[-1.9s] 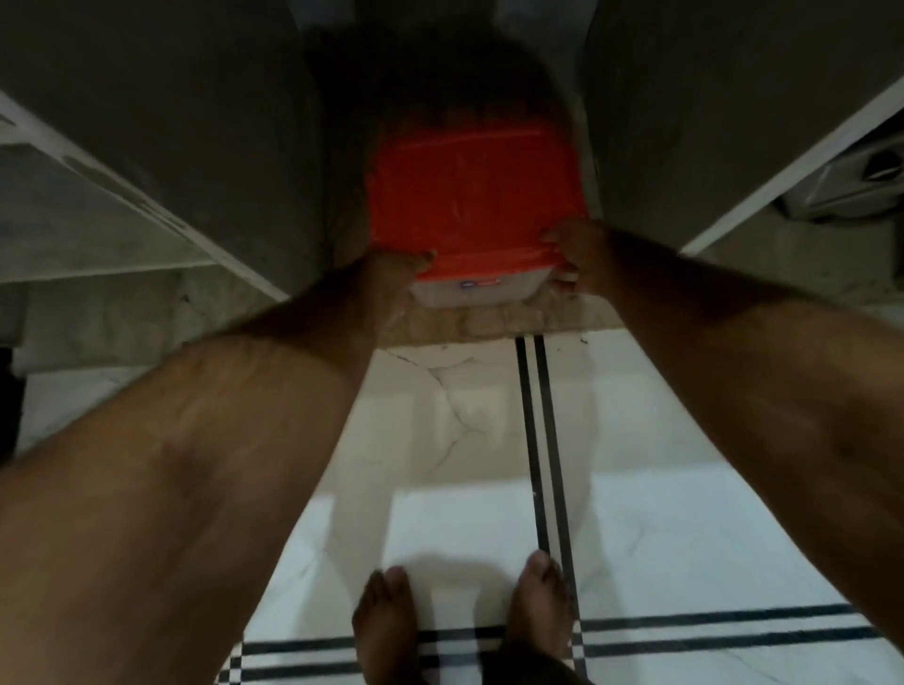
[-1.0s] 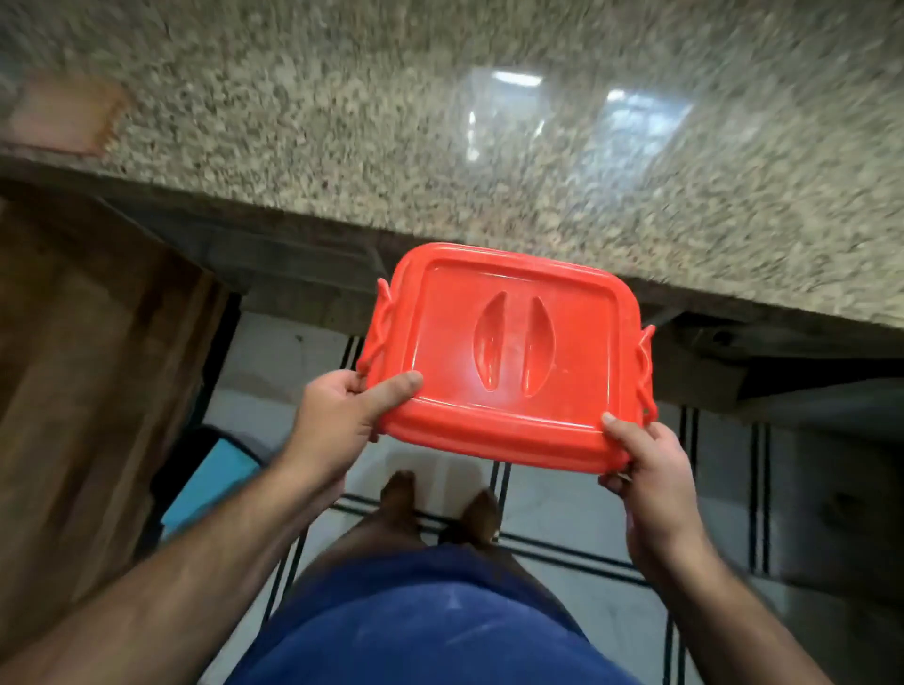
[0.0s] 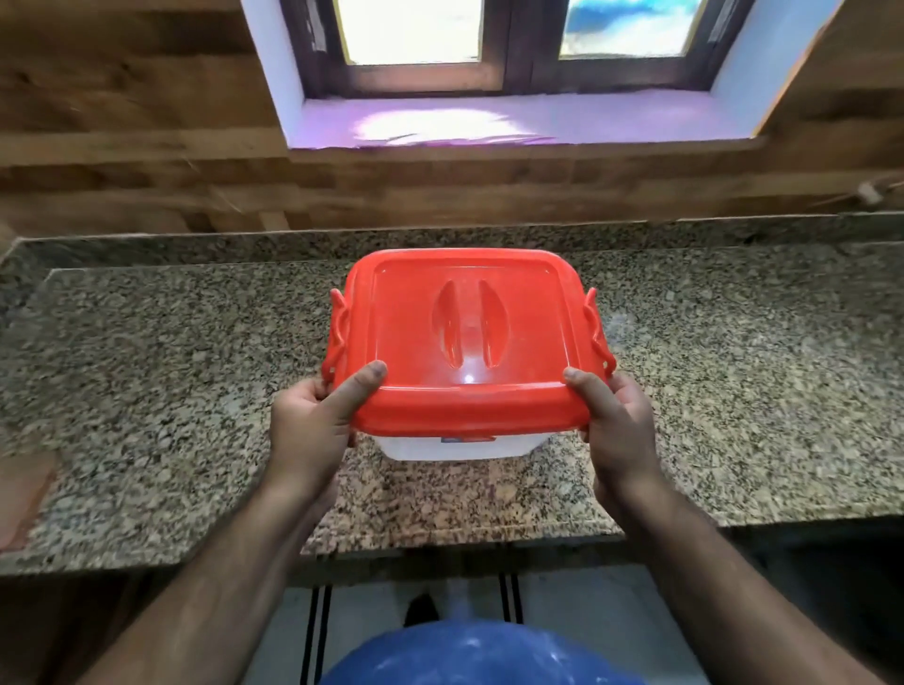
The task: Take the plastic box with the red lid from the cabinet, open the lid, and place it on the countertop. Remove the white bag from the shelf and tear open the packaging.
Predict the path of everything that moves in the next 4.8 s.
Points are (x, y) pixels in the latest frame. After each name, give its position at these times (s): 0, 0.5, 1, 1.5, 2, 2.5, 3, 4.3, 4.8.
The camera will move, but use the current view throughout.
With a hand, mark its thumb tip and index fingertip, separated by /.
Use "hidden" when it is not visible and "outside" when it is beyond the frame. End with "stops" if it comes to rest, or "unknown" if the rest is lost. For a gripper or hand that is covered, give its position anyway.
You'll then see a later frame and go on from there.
translucent plastic box: (463, 441) (482, 401) (488, 339) stops
red plastic lid: (470, 335) (482, 306) (484, 307) (484, 307) (485, 310) (477, 291) (621, 142) (621, 367) (621, 367)
left hand: (377, 370)/(365, 381) (403, 329)/(391, 344) (374, 282)/(388, 338) (353, 322)/(381, 354) (373, 299)/(367, 309) (367, 297)/(340, 303) (524, 360)/(493, 325) (522, 393)/(485, 388) (393, 305)/(361, 288)
right hand: (573, 370)/(576, 366) (571, 324)/(576, 331) (591, 278)/(583, 323) (614, 310)/(585, 335) (582, 275)/(588, 308) (553, 268)/(584, 248) (660, 171)/(753, 125) (614, 383)/(608, 364) (475, 211)/(473, 203)

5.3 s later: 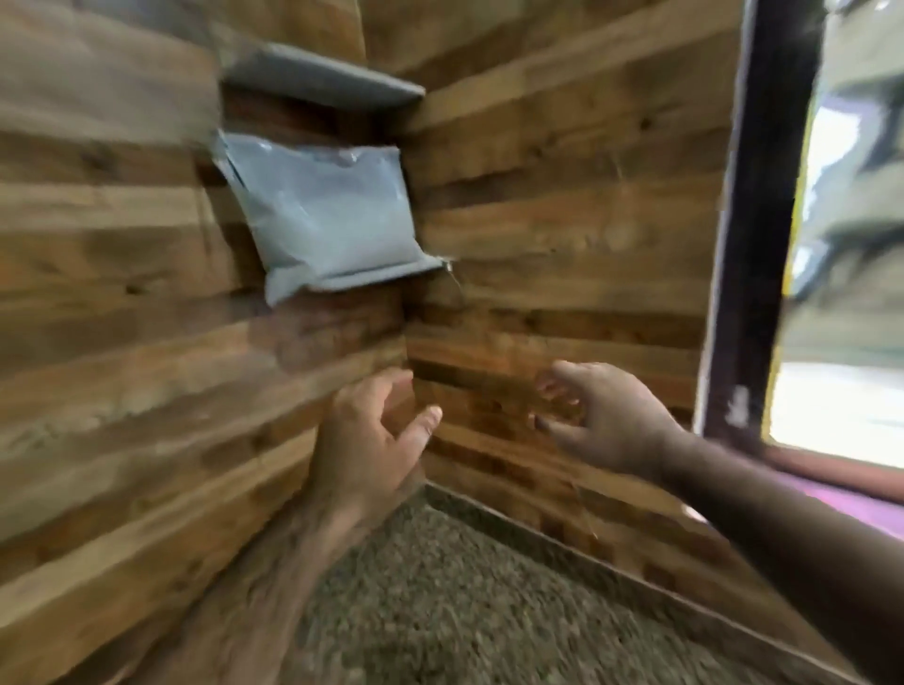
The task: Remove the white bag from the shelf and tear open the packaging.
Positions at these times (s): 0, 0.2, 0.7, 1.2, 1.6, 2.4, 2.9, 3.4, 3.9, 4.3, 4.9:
white zippered bag: (325, 215) (325, 215) (332, 230) (338, 206) (433, 317) outside outside outside outside outside outside
left hand: (437, 409)/(413, 374) (346, 268)/(320, 238) (239, 141)/(223, 166) (251, 89)/(257, 112) (339, 197)/(345, 214) outside outside outside outside outside outside
right hand: (531, 418)/(531, 393) (442, 289)/(440, 277) (346, 169)/(346, 164) (384, 135)/(380, 141) (465, 211)/(462, 221) outside outside outside outside outside (644, 613)/(701, 606)

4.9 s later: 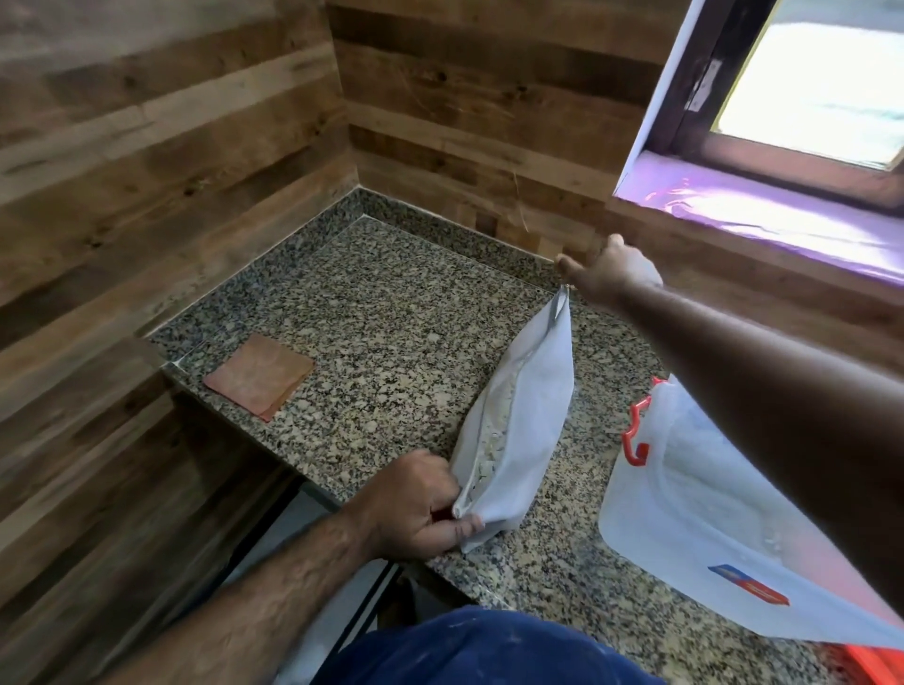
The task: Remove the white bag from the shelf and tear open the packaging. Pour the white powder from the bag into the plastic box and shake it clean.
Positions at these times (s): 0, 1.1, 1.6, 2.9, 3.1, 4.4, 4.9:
white zippered bag: (518, 421) (509, 421) (508, 412) (768, 169) (800, 182) (822, 333) (843, 357)
left hand: (481, 508)/(442, 513) (514, 389)/(496, 408) (519, 395)/(484, 410) (544, 57)/(516, 74) outside/(573, 25) (886, 22)/(853, 93) outside
right hand: (558, 256)/(606, 256) (522, 304)/(540, 355) (528, 311)/(550, 336) outside outside outside outside

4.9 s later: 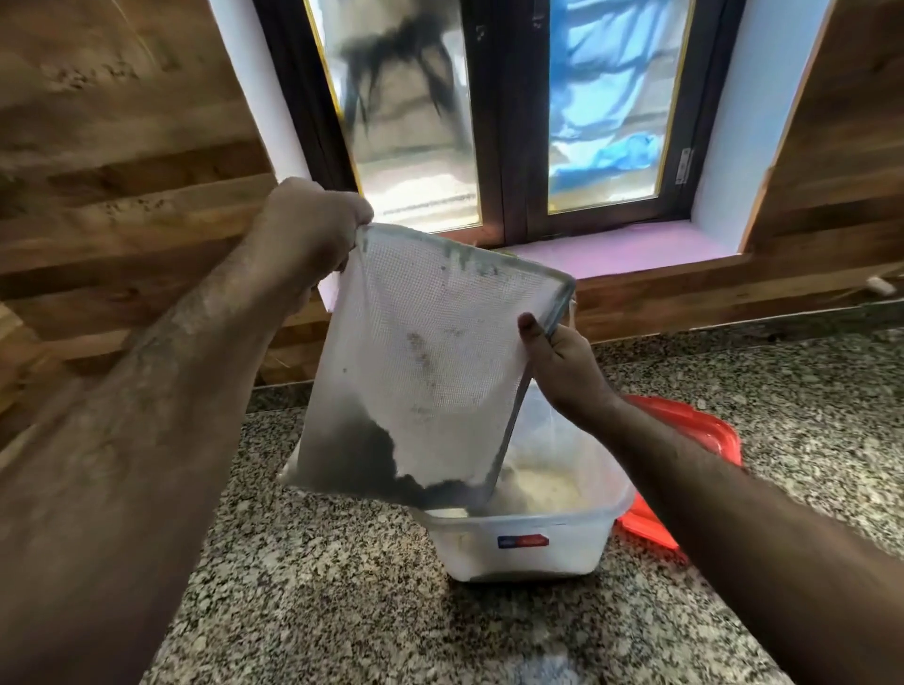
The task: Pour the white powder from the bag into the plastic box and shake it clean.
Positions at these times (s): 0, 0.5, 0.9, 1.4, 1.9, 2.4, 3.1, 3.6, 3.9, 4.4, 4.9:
white zippered bag: (424, 367) (432, 388) (454, 402) (467, 413) (478, 424) (485, 423) (490, 404) stops
left hand: (363, 214)/(360, 235) (428, 221)/(413, 237) (481, 242)/(469, 260) (513, 266)/(462, 311) (345, 358)/(342, 377) (339, 359)/(349, 403) (369, 306)/(370, 353) (357, 308)/(375, 352) (354, 306)/(378, 346) (319, 341)/(358, 302) (340, 381)/(348, 324)
right hand: (523, 319)/(511, 350) (568, 327)/(589, 339) (524, 330)/(524, 306) (546, 348)/(543, 346) (575, 367)/(571, 371) (593, 384)/(579, 378) (572, 330)/(576, 310) (458, 380)/(475, 342) (469, 380)/(481, 348) (477, 329)/(515, 339) (482, 332)/(523, 344)

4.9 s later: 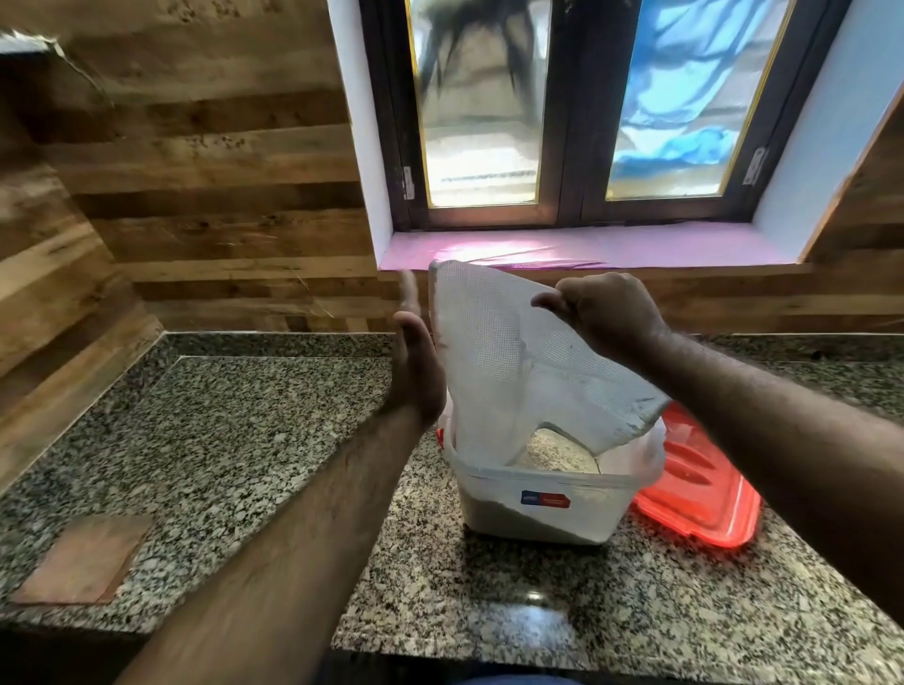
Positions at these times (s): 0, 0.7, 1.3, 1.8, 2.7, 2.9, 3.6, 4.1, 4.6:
white zippered bag: (530, 367) (536, 373) (528, 370) (534, 386) (516, 369) (516, 362) (524, 377) (534, 377) (519, 372)
left hand: (419, 310)/(415, 271) (512, 316)/(472, 227) (501, 300)/(441, 301) (561, 330)/(503, 310) (566, 308)/(513, 297) (572, 267)/(519, 286) (595, 297)/(570, 307) (534, 317)/(518, 313) (499, 327)/(480, 310)
right hand: (539, 295)/(575, 313) (533, 306)/(573, 317) (548, 331)/(585, 306) (570, 313)/(589, 324) (610, 392)/(601, 377) (610, 400)/(598, 392) (594, 397)/(596, 357) (609, 326)/(611, 316) (568, 329)/(584, 310)

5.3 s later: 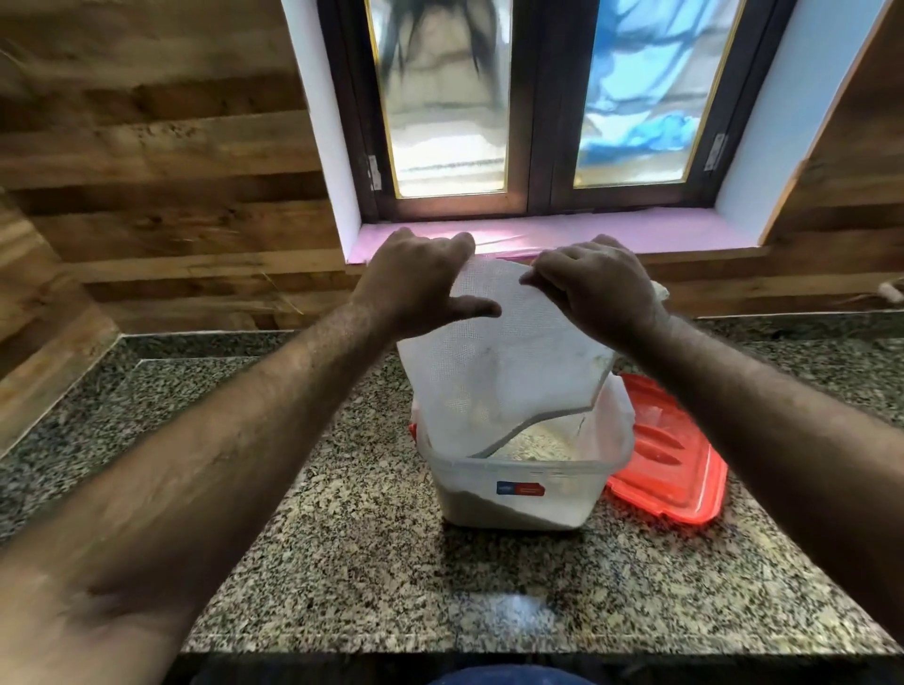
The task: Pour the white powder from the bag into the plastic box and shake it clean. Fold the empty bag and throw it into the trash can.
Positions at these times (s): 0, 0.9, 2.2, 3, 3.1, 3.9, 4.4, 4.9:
red plastic lid: (667, 452) (667, 452) (667, 452) (667, 452) (667, 452) (667, 452) (667, 452) (668, 370)
white zippered bag: (508, 353) (455, 304) (310, 374) (315, 491) (319, 491) (328, 493) stops
left hand: (498, 304)/(457, 261) (361, 260)/(329, 310) (232, 399)/(278, 418) (293, 515)/(281, 467) (302, 525)/(297, 476) (342, 371)/(366, 366) (581, 460)/(524, 456) (581, 459)/(535, 448)
right hand: (523, 273)/(544, 274) (583, 273)/(579, 291) (333, 331)/(338, 307) (301, 504)/(330, 460) (295, 527)/(322, 482) (391, 413)/(392, 368) (653, 437)/(662, 434) (661, 405)/(659, 412)

